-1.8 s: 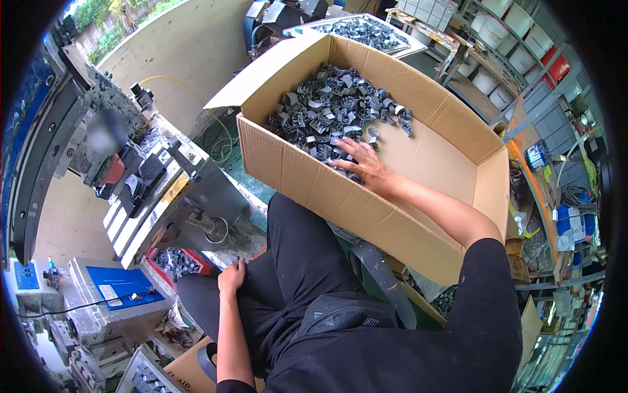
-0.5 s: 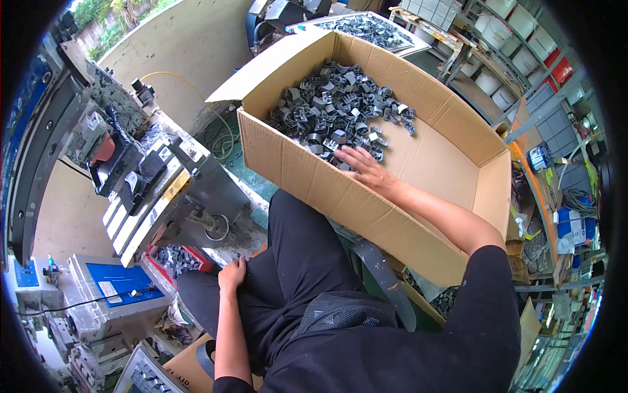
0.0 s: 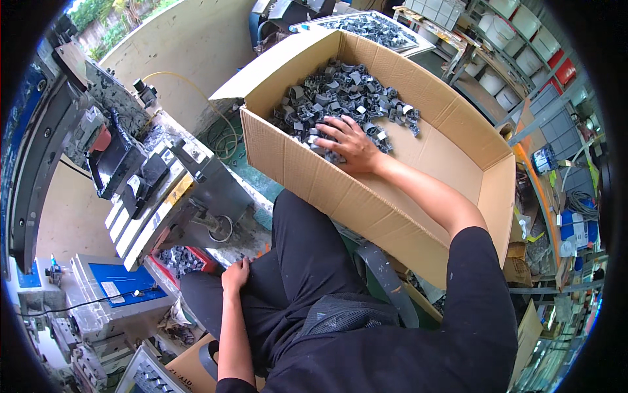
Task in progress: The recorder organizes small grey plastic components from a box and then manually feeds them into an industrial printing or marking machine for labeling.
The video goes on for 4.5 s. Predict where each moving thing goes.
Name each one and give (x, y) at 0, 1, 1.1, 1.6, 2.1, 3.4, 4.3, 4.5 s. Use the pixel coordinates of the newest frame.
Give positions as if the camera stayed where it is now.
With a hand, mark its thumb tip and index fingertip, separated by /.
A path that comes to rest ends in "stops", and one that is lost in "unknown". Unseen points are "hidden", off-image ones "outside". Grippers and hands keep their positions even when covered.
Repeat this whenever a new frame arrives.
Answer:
right hand: (332, 164)/(317, 139) (369, 107)/(372, 98) (376, 134)/(383, 120) (345, 126)/(358, 120) (343, 130)/(348, 129) (314, 124)/(313, 124) (372, 55)/(376, 57) (368, 127)/(374, 107)

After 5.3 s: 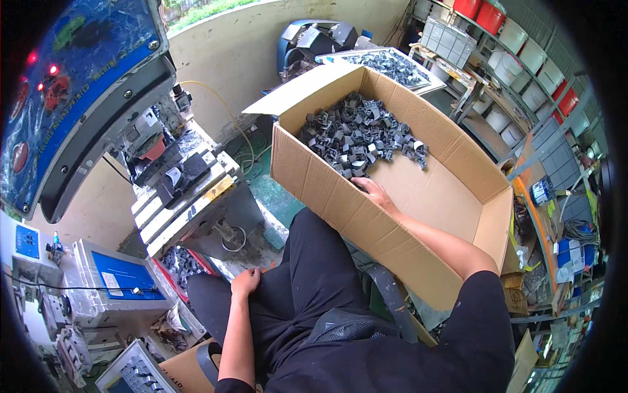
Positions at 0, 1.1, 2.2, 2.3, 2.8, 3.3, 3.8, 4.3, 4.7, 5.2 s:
right hand: (359, 205)/(350, 189) (358, 202)/(352, 188) (358, 199)/(355, 188) (360, 197)/(356, 187) (360, 201)/(356, 187) (359, 202)/(354, 190) (361, 192)/(363, 182) (382, 110)/(373, 118) (398, 74)/(386, 76) (375, 179)/(378, 158)

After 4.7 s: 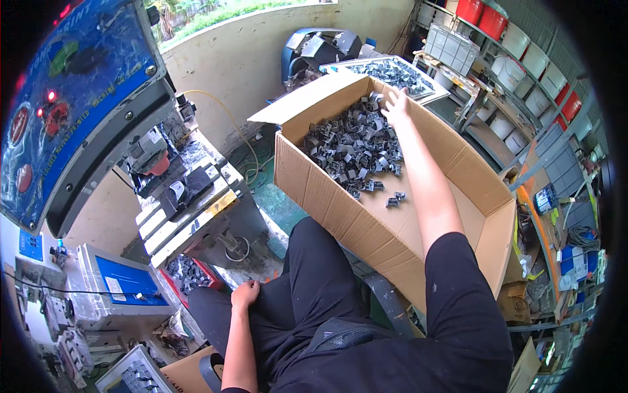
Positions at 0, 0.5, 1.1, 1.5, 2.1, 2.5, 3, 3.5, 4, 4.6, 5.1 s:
right hand: (405, 85)/(394, 87) (382, 192)/(385, 170) (366, 190)/(371, 165) (371, 191)/(372, 173) (370, 203)/(371, 184) (370, 201)/(365, 185) (384, 190)/(378, 172) (367, 205)/(369, 185) (371, 199)/(372, 184) (339, 103)/(345, 103) (352, 107)/(348, 110)

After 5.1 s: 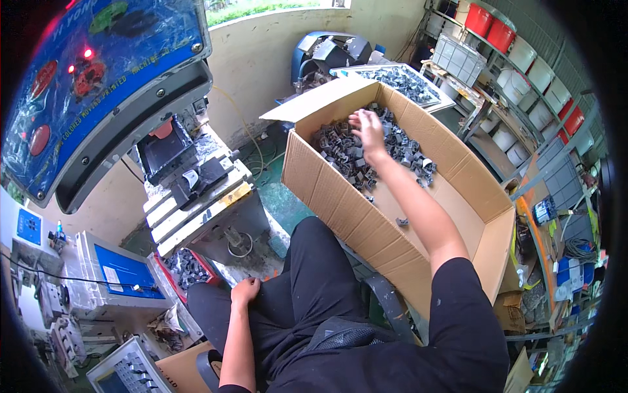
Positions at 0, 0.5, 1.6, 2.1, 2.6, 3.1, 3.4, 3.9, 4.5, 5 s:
large open cardboard box: (396, 196) (396, 196) (396, 196) (396, 196) (414, 209) (421, 220) stops
pile of small grey plastic components: (369, 148) (369, 148) (372, 148) (372, 149) (376, 168) (386, 177) (391, 177) (398, 177) stops
left hand: (259, 278)/(257, 279) (260, 277)/(258, 279) (260, 274)/(257, 279) (419, 262)/(421, 225) (445, 297)/(438, 285) (433, 307)/(437, 292) (377, 273)/(387, 265) (264, 264)/(261, 277) (264, 265)/(258, 276) (266, 264)/(263, 275)
right hand: (364, 111)/(359, 113) (433, 195)/(440, 183) (360, 157)/(368, 140) (425, 161)/(432, 154) (435, 178)/(437, 169) (428, 177)/(430, 170) (411, 180)/(414, 173) (471, 239)/(474, 245) (436, 288)/(440, 280) (388, 229)/(387, 226)

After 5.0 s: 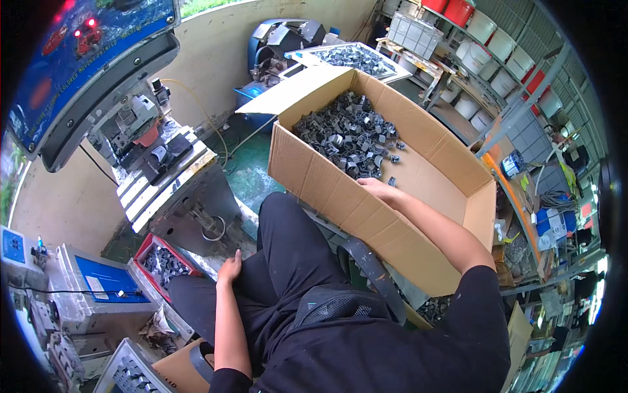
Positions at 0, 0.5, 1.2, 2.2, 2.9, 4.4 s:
small grey plastic component: (159, 153) (159, 153) (159, 153) (129, 167) (128, 169) (127, 222)
small grey plastic component: hidden (358, 169) (187, 115) (160, 146) hidden hidden
left hand: (239, 248)/(238, 261) (237, 249)/(238, 260) (163, 152)/(146, 142) (133, 153)/(130, 157) (133, 155)/(133, 160) (125, 225)/(115, 213)
right hand: (350, 191)/(349, 190) (358, 170)/(353, 164) (183, 123)/(184, 105) (169, 151)/(164, 143) (171, 181)/(165, 150) (197, 202)/(181, 182)

